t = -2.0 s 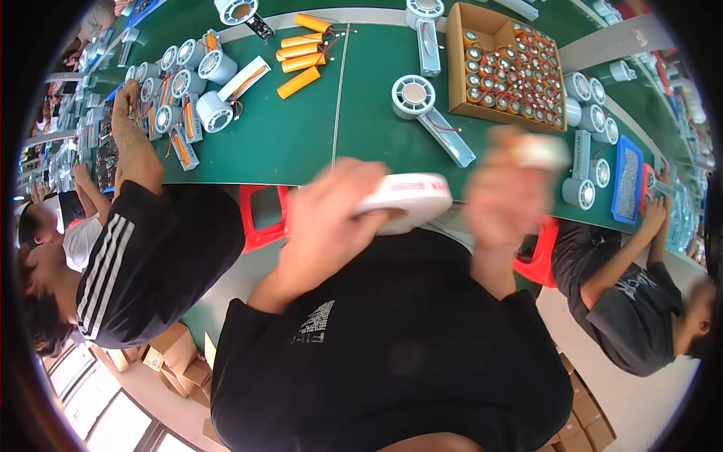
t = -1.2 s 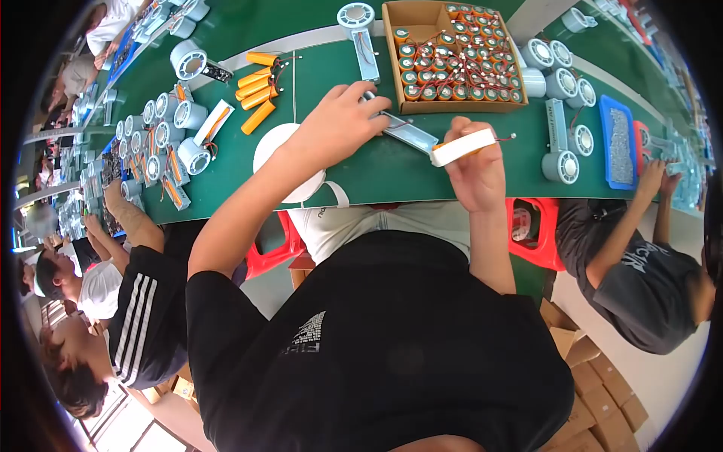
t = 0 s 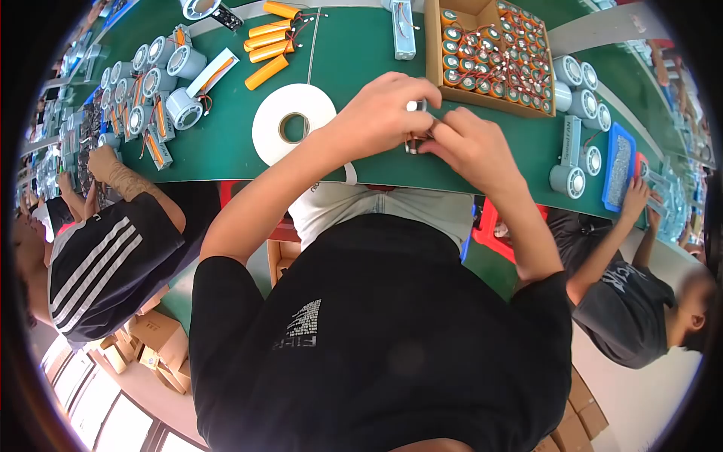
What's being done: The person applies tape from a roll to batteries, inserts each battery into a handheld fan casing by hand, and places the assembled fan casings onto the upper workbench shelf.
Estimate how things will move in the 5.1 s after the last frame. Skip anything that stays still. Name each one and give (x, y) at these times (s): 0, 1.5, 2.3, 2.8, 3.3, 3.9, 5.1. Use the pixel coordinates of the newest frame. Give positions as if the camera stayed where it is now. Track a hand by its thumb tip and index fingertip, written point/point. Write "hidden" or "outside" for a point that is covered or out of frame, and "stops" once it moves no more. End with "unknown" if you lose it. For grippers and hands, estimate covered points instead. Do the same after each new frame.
white tape roll: (294, 127) (294, 127) (194, 166) (241, 193) (325, 145) (333, 143) (343, 146)
orange battery: (267, 72) (267, 72) (267, 72) (291, 90) (390, 116) (389, 118) (411, 148)
left hand: (417, 124)/(412, 126) (292, 67)/(324, 48) (191, 162)/(220, 126) (247, 172)/(244, 149) (305, 141)/(289, 104) (310, 138)/(297, 103) (327, 155)/(330, 124)
right hand: (435, 138)/(442, 128) (462, 165)/(460, 150) (359, 230)/(326, 207) (276, 90)/(291, 82) (395, 122)/(394, 100) (383, 126)/(396, 104) (403, 171)/(404, 142)

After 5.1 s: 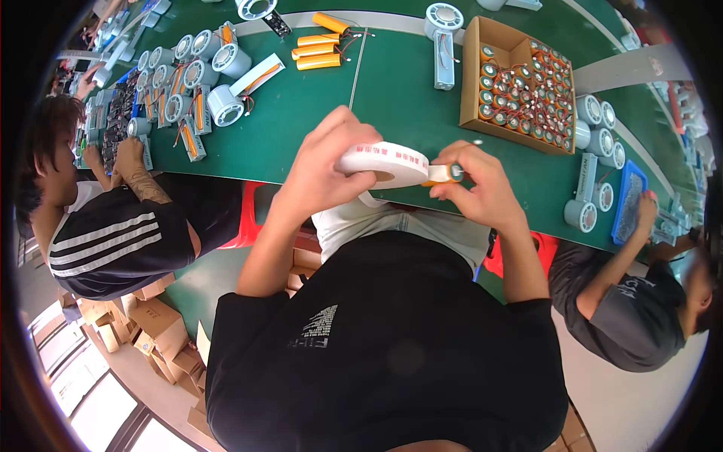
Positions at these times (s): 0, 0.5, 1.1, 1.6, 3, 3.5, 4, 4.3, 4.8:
white tape roll: (383, 165) (365, 162) (319, 141) (308, 132) stops
orange battery: (444, 174) (454, 174) (597, 195) (490, 192) hidden hidden hidden hidden (445, 164)
light blue fan casing: (444, 40) (444, 40) (444, 40) (442, 54) (442, 167) (425, 154) (434, 161) (426, 153) (428, 163)
left hand: (369, 172)/(377, 144) (360, 166)/(329, 141) (320, 146)/(303, 95) (429, 50)/(434, 45) (438, 168)/(430, 166) (425, 169)/(406, 168) (429, 167)/(409, 163) (423, 171)/(398, 168) (426, 166)/(405, 163)
right hand: (436, 194)/(440, 168) (443, 188)/(445, 164) (601, 212)/(602, 178) (490, 209)/(482, 180) (453, 186)/(453, 170) (438, 177)/(441, 170) (459, 181)/(462, 169) (448, 177)/(435, 166) (454, 172)/(451, 145)

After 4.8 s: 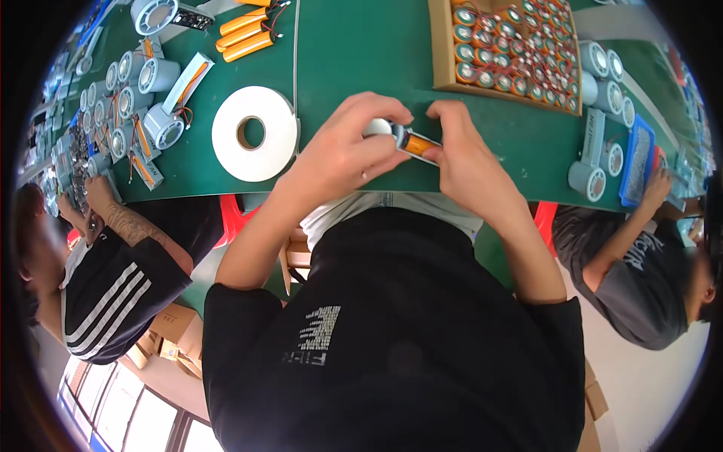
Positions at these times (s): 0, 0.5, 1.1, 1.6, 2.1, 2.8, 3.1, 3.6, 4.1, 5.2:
white tape roll: (254, 133) (254, 133) (254, 133) (254, 133) (254, 133) (254, 133) (254, 133) (284, 144) (234, 137) (82, 162)
orange battery: (419, 146) (432, 149) outside hidden hidden hidden hidden hidden hidden hidden
light blue fan casing: (401, 138) (409, 134) outside outside outside hidden hidden hidden hidden hidden
orange battery: outside outside outside outside outside (387, 181) (384, 210) (378, 184) (405, 204) (520, 158)
light blue fan casing: hidden hidden hidden outside (412, 110) (391, 91) stops
left hand: (395, 151)/(367, 155) (392, 149)/(415, 144) outside outside (368, 108)/(393, 69) (356, 194)/(392, 173) (345, 217)/(339, 213) (256, 157)/(270, 117) (241, 143)/(218, 116) (77, 182)/(45, 182)
right hand: (433, 149)/(426, 117) (454, 156)/(448, 134) (501, 124)/(494, 118) (505, 123)/(500, 117) (466, 155)/(469, 136) (427, 191)/(440, 156) (370, 235)/(357, 212) (372, 176)/(359, 161) (393, 187)/(383, 194) (518, 154)/(536, 150)

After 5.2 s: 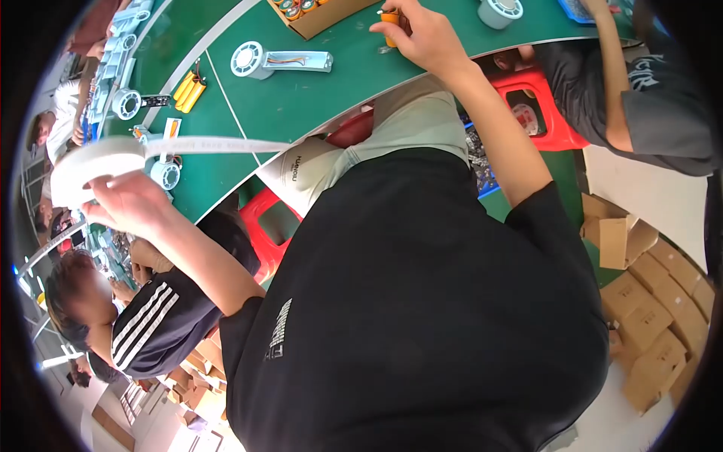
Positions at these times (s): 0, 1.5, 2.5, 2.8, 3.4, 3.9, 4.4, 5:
white tape roll: (99, 169) hidden (41, 263) (128, 276) (181, 409) (235, 231) (233, 157) (258, 114)
orange battery: (391, 27) hidden hidden hidden hidden hidden hidden (382, 66)
left hand: (96, 173)/(80, 186) (156, 247)/(145, 246) (57, 267)/(52, 252) (129, 254)/(127, 230) (182, 418)/(154, 384) (221, 223)/(200, 203) (233, 158)/(192, 149) (249, 127)/(217, 113)
right hand: (376, 23)/(380, 7) (341, 153)/(338, 152) (344, 67)/(343, 52) (385, 74)/(377, 57) (352, 117)/(348, 101) (379, 46)/(364, 34) (372, 138)/(355, 120) (367, 74)/(363, 56)

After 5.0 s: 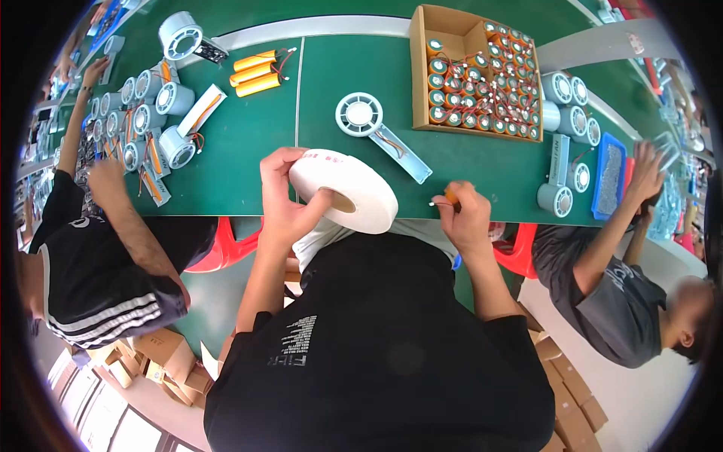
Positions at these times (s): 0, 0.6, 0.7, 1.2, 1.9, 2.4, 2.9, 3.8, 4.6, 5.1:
white tape roll: (343, 192) (368, 206) (370, 209) (369, 207) (349, 212) (283, 166) stops
orange battery: (453, 197) (425, 191) (419, 194) (420, 198) (451, 201) (548, 206) (439, 173) (440, 190) hidden hidden
light blue fan casing: (377, 132) (377, 132) (377, 132) (377, 132) (377, 132) (377, 132) (389, 163) (391, 157) (395, 140) (404, 141)
left hand: (322, 191)/(297, 153) (348, 204)/(341, 165) (350, 205)/(346, 171) (344, 213)/(343, 186) (324, 229)/(325, 193) (307, 163)/(303, 136) (383, 167)/(384, 163) (389, 169)/(384, 168) (373, 169)/(364, 172) (375, 169)/(366, 172)
right hand: (439, 198)/(449, 184) (412, 204)/(422, 169) (405, 210)/(416, 172) (401, 219)/(415, 190) (492, 209)/(473, 186) (571, 231)/(557, 186) (451, 171)/(453, 146) (417, 196)/(443, 189) (397, 174)/(393, 170) (407, 172)/(397, 166)

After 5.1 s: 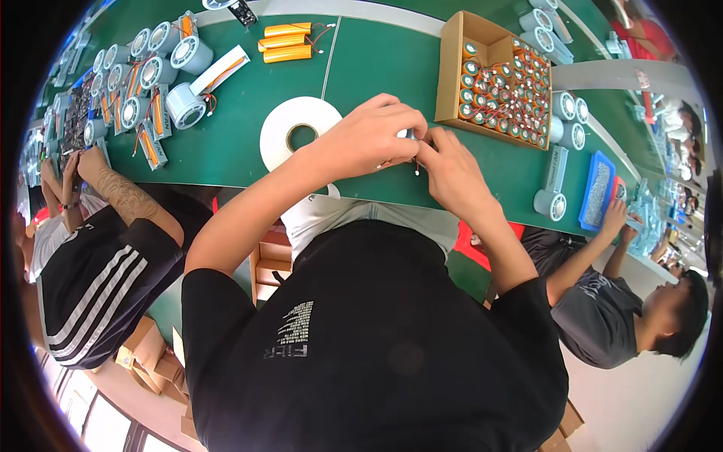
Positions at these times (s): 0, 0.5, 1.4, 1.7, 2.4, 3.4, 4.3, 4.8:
white tape roll: (300, 136) (300, 136) (300, 136) (299, 155) (232, 153) (279, 169) (306, 155) (314, 160)
light blue fan casing: (409, 136) (411, 141) outside outside outside hidden hidden hidden
light blue fan casing: (551, 190) (551, 190) (523, 219) (392, 149) (419, 79) stops
orange battery: (287, 53) (287, 53) (287, 53) (287, 53) (287, 53) (371, 106) (418, 145) (410, 172)
orange battery: (282, 42) (282, 42) (282, 42) (282, 42) (282, 42) (318, 92) (333, 108) (333, 108)
left hand: (403, 152)/(396, 153) (410, 159)/(398, 159) (332, 25)/(365, 5) (279, 137)/(313, 109) (231, 153)/(197, 137) (273, 158)/(244, 125) (280, 160)/(264, 123) (288, 158)/(281, 124)
right hand: (427, 161)/(418, 153) (439, 169)/(427, 156) (523, 240)/(540, 214) (397, 127)/(385, 118) (340, 211)/(345, 207) (365, 87)/(342, 86) (406, 149)/(413, 132) (394, 181)/(406, 166)

